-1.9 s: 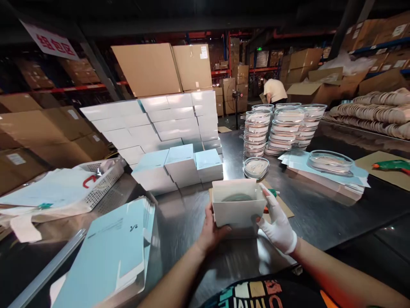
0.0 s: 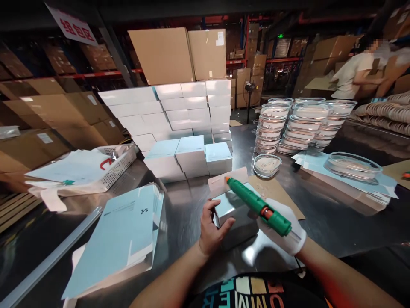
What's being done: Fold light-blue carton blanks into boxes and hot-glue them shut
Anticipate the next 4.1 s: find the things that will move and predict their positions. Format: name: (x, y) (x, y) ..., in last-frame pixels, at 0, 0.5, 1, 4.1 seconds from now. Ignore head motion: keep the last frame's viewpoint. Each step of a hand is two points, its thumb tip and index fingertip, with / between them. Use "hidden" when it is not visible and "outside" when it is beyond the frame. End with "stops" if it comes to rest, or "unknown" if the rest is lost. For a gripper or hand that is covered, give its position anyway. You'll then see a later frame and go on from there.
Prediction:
light-blue carton box: (234, 214) (236, 216) (238, 218) (218, 145)
light-blue carton box: (113, 238) (113, 238) (113, 238) (251, 197)
green hot glue gun: (258, 205) (278, 195) (279, 196) hidden
left hand: (231, 218)/(218, 202) (224, 209)/(213, 198) (225, 218)/(219, 202) (244, 201)/(226, 171)
right hand: (257, 214)/(258, 216) (279, 187)/(272, 199) unknown

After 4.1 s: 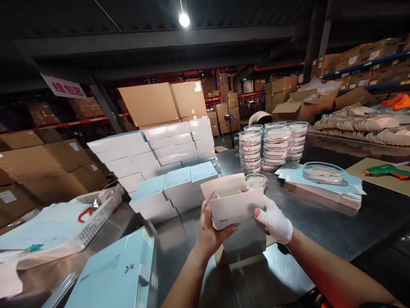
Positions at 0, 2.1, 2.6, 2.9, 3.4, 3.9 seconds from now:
light-blue carton box: (237, 218) (229, 233) (232, 232) (234, 234) (241, 243) (235, 237)
green hot glue gun: hidden (261, 205) (266, 199) (270, 212) (277, 238) (277, 238)
left hand: (234, 224)/(213, 197) (228, 224)/(219, 211) (225, 223)/(216, 211) (215, 214)/(212, 204) (231, 225)/(226, 214) (229, 232)/(231, 221)
right hand: (252, 206)/(238, 196) (258, 214)/(260, 217) (262, 211)/(266, 214) unknown

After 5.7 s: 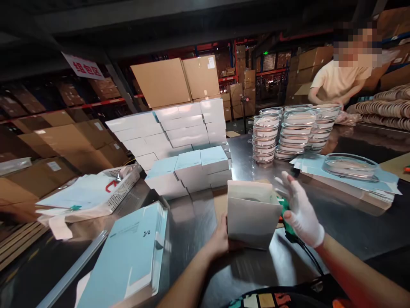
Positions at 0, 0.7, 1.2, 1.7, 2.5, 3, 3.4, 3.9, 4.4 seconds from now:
light-blue carton box: hidden (235, 221) (226, 222) (230, 220) (230, 226) (233, 227) (235, 230) (231, 230) (228, 233)
green hot glue gun: (286, 214) (286, 214) (274, 189) (245, 225) (259, 211) (269, 203) stops
right hand: (282, 211)/(283, 176) (260, 199)/(259, 190) (280, 205)/(284, 190) (249, 231)/(252, 234) (261, 222)/(263, 223) (271, 193)/(272, 209) (245, 199)/(239, 193) (246, 227)/(244, 214) (248, 227)/(238, 221)

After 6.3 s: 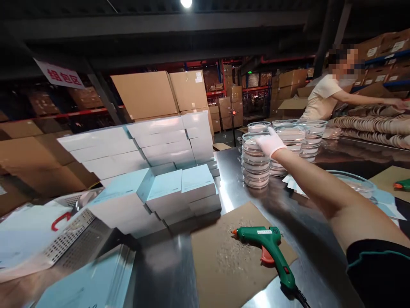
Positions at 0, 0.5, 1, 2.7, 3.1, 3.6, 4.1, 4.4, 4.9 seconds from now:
light-blue carton box: hidden hidden (213, 290) outside outside outside outside outside outside
green hot glue gun: (264, 241) (264, 241) hidden hidden (251, 288) (271, 258) (277, 279) (282, 294) outside
stack of oval glass dishes: (256, 162) (292, 191) stops
oval glass dish: (256, 139) (297, 155) (292, 155) stops
right hand: (260, 143)/(257, 146) (270, 176)/(267, 165) unknown

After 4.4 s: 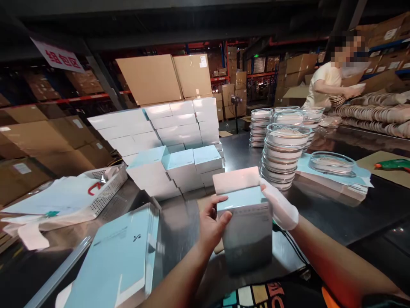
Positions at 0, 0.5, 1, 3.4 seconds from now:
light-blue carton box: (245, 227) (244, 224) (243, 228) (240, 238)
green hot glue gun: (270, 211) (274, 222) stops
oval glass dish: (288, 132) (288, 132) (288, 132) (238, 226)
left hand: (228, 209)/(223, 198) (232, 213)/(225, 202) (231, 217)/(236, 208) (230, 241)/(214, 218)
right hand: (259, 184)/(250, 182) (261, 201)/(251, 184) (257, 215)/(247, 209) (274, 265)/(259, 215)

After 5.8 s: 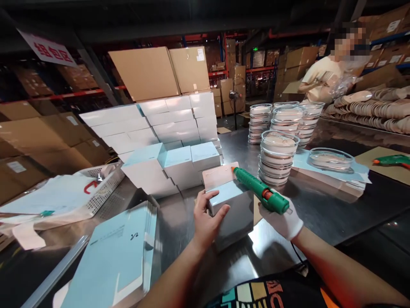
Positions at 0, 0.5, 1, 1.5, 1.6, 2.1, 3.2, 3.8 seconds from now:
light-blue carton box: (229, 214) (233, 212) (236, 215) (234, 214) (234, 215) (236, 215) (177, 151) (175, 148)
green hot glue gun: (259, 189) (265, 200) (262, 197) stops
left hand: (226, 203)/(218, 193) (219, 197)/(215, 190) (227, 206)/(223, 198) (224, 208)/(228, 205) (225, 209)/(228, 205) (229, 216)/(231, 208) (164, 152)/(167, 154) (122, 238)/(92, 240)
right hand: (260, 202)/(262, 202) (263, 189)/(266, 199) (244, 190)/(241, 181) (243, 207)/(237, 201) (243, 207)/(237, 202) (244, 214)/(238, 194) (235, 226)/(232, 227) (235, 227)/(232, 229)

